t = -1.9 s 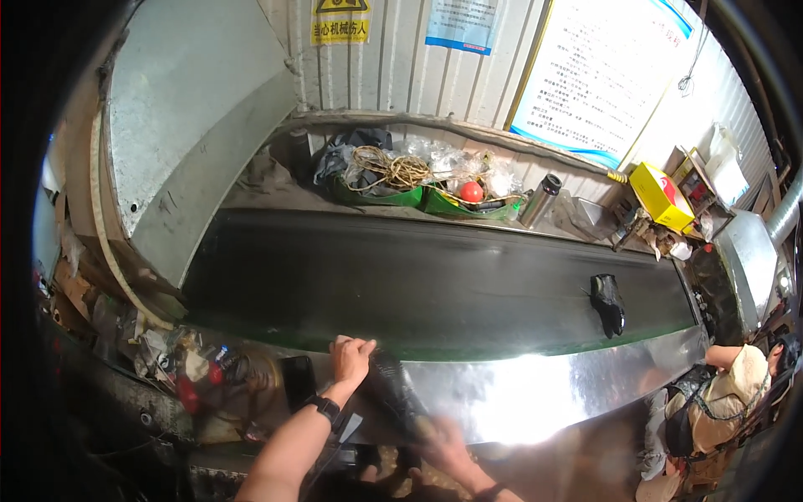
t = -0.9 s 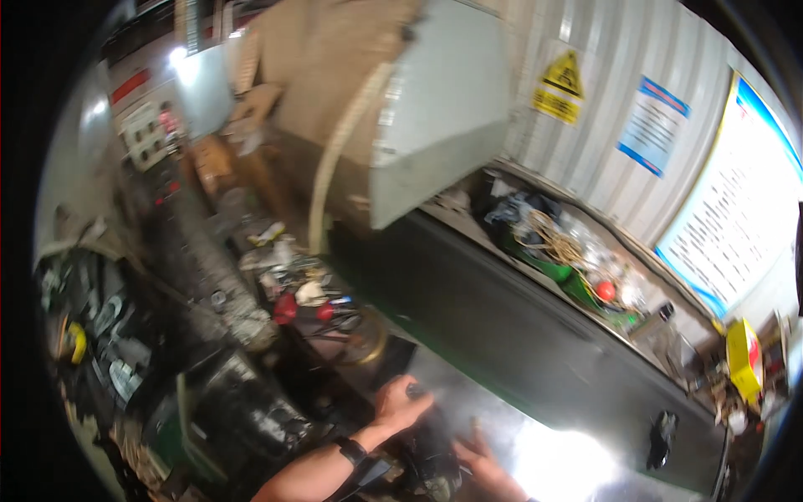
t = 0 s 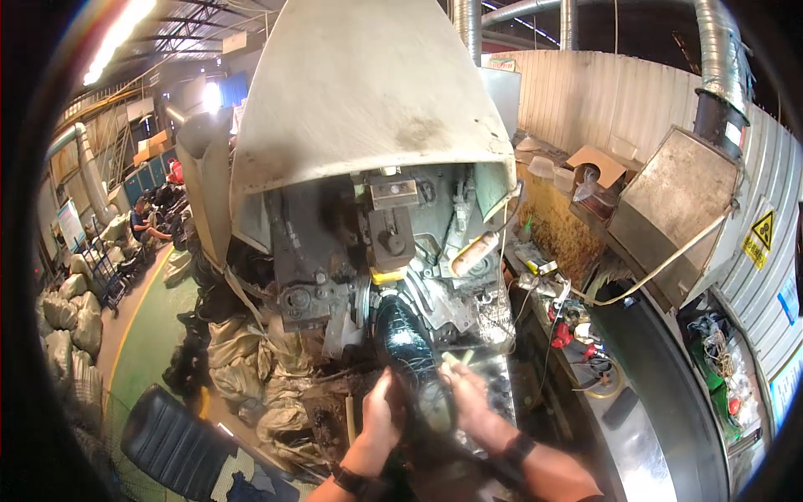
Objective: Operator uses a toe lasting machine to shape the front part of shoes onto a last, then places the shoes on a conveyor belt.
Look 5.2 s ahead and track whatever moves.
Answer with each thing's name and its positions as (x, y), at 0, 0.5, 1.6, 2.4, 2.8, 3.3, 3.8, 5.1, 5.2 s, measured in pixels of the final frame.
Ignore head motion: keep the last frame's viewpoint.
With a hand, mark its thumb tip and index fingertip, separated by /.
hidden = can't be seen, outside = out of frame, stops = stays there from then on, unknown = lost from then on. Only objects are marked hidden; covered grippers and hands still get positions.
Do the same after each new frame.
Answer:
black leather shoe on last: (409, 358) (407, 353) (408, 361) (417, 357) (407, 361) (407, 361) (403, 369) (392, 362) (391, 361)
left hand: (383, 368)/(401, 367) (379, 357)/(388, 365) (379, 374)/(392, 376) (392, 375)/(410, 367) (322, 417)/(316, 410) (328, 431)/(323, 425) (438, 390)/(382, 358) (428, 392)/(376, 360) (427, 391)/(375, 359)
right hand: (441, 366)/(442, 353) (431, 352)/(433, 345) (434, 359)/(424, 360) (448, 365)/(423, 373) (502, 386)/(504, 384) (494, 397)/(501, 401) (456, 409)/(457, 389) (463, 396)/(458, 386) (463, 395)/(458, 386)

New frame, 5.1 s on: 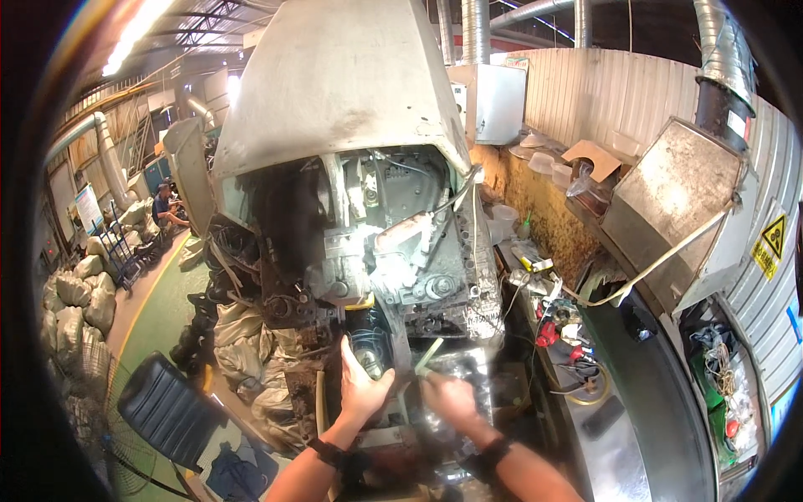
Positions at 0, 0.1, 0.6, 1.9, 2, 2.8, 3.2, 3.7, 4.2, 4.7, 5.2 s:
black leather shoe on last: (369, 345) (369, 344) (368, 344) (379, 349) (378, 348) (471, 449) (531, 462) (610, 481) hidden hidden hidden
left hand: (390, 374)/(342, 336) (389, 373)/(341, 336) (390, 372)/(341, 335) (359, 362)/(360, 351) (357, 361)/(359, 352) (402, 403)/(446, 383) (544, 410)/(562, 399) (613, 451)/(614, 434) (593, 462)/(575, 466) (636, 380)/(639, 366) (663, 378)/(665, 376)
right hand: (427, 383)/(424, 373) (427, 382)/(424, 373) (427, 381)/(423, 372) (363, 391)/(394, 338) (362, 385)/(393, 335) (520, 456)/(487, 451) (578, 478)/(552, 468) (648, 496)/(641, 489) (627, 495)/(630, 492) outside (656, 457)/(652, 467)

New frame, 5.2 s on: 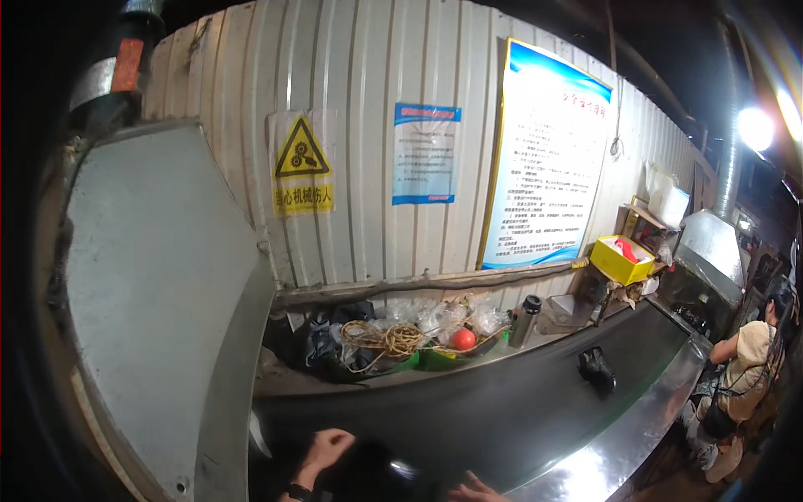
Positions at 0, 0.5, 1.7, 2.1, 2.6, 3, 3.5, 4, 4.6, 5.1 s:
black leather shoe on last: (380, 467) (445, 494) outside outside outside outside hidden hidden hidden hidden
black leather shoe on last: (258, 435) (271, 445) (243, 483) stops
left hand: (344, 441)/(341, 433) (281, 480)/(260, 454) outside outside outside unknown
right hand: (463, 489)/(468, 475) (479, 497)/(475, 483) outside outside outside outside unknown

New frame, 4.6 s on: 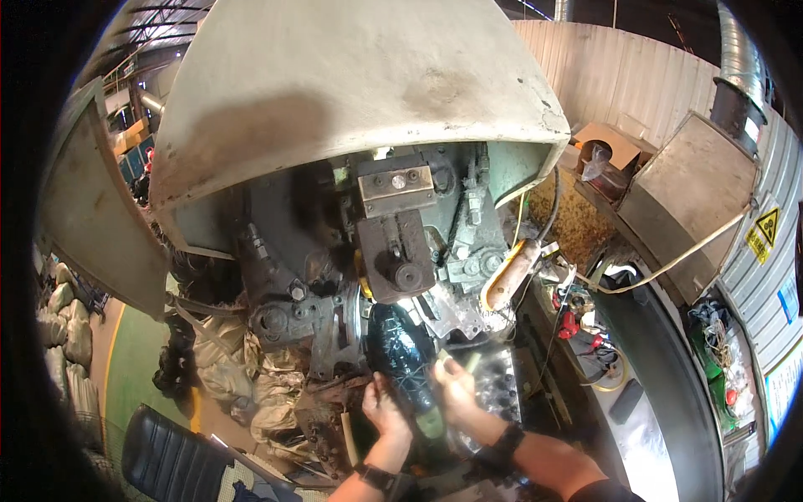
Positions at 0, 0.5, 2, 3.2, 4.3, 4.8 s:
black leather shoe on last: (404, 364) (402, 367) (402, 371) (412, 382) (419, 400) (419, 400)
left hand: (375, 374)/(389, 383) (372, 383)/(388, 385) (359, 404)/(359, 396) (438, 404)/(375, 377) (379, 398)/(377, 387) (389, 400)/(382, 403)
right hand: (434, 361)/(435, 354) (434, 367)/(426, 366) (458, 387)/(453, 387) (467, 408)/(467, 398) (477, 398)/(474, 387) (474, 398)/(470, 388)

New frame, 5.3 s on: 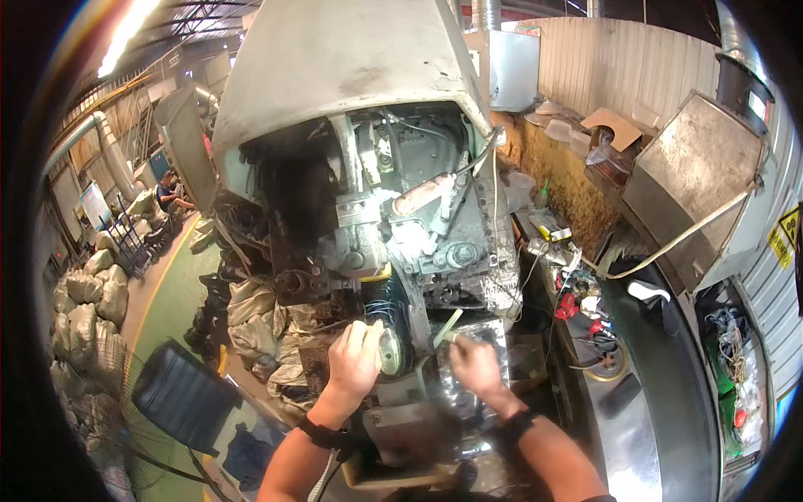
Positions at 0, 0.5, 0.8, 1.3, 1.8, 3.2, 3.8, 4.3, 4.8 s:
black leather shoe on last: (388, 326) (388, 326) (388, 326) (380, 310) (454, 415) hidden hidden hidden hidden
black leather shoe on last: (662, 314) (662, 314) (662, 314) (662, 314) (662, 314) (662, 314) (653, 384) (635, 445) (627, 462)
black leather shoe on last: (647, 294) (647, 294) (647, 294) (647, 294) (647, 294) (647, 294) (647, 294) (650, 343) (649, 387)
left hand: (380, 340)/(382, 327) outside outside (351, 359)/(355, 350) (405, 393)/(432, 347) (620, 413)/(618, 407) (656, 361)/(662, 362) (632, 324)/(633, 301) (663, 410)/(677, 411)
right hand: (453, 347)/(451, 338) (465, 350)/(457, 339) (466, 347)/(462, 334) (382, 361)/(424, 304) (528, 425)/(486, 423) (587, 466)/(610, 443) (648, 460)/(661, 456) (660, 456)/(660, 453) (657, 488)/(658, 485)

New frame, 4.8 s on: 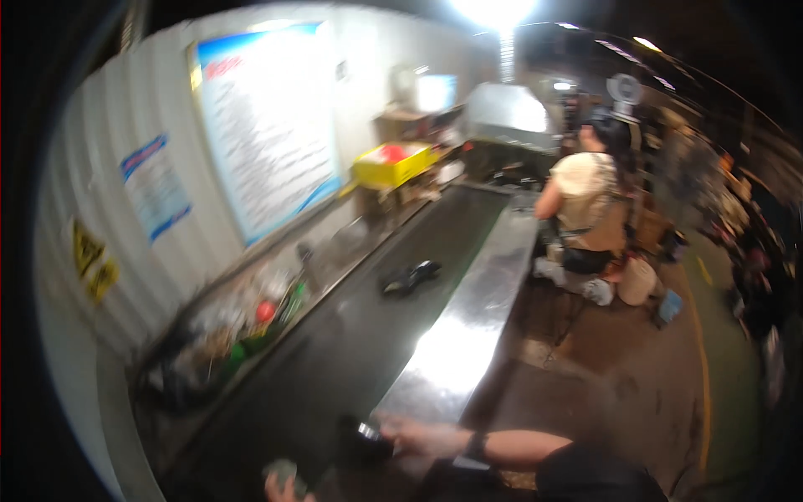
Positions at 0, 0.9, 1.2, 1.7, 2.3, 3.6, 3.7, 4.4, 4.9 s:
black leather shoe on last: (361, 438) (396, 471) (405, 481) (411, 491) outside hidden hidden hidden hidden
black leather shoe on last: (284, 478) outside outside outside outside outside outside hidden hidden
left hand: (306, 491)/(297, 472) (338, 462)/(341, 466) (343, 474)/(337, 480) (352, 482)/(346, 492) unknown
right hand: (384, 429)/(376, 417) (434, 490)/(415, 469) (433, 496)/(410, 455) (441, 496)/(404, 472) outside unknown

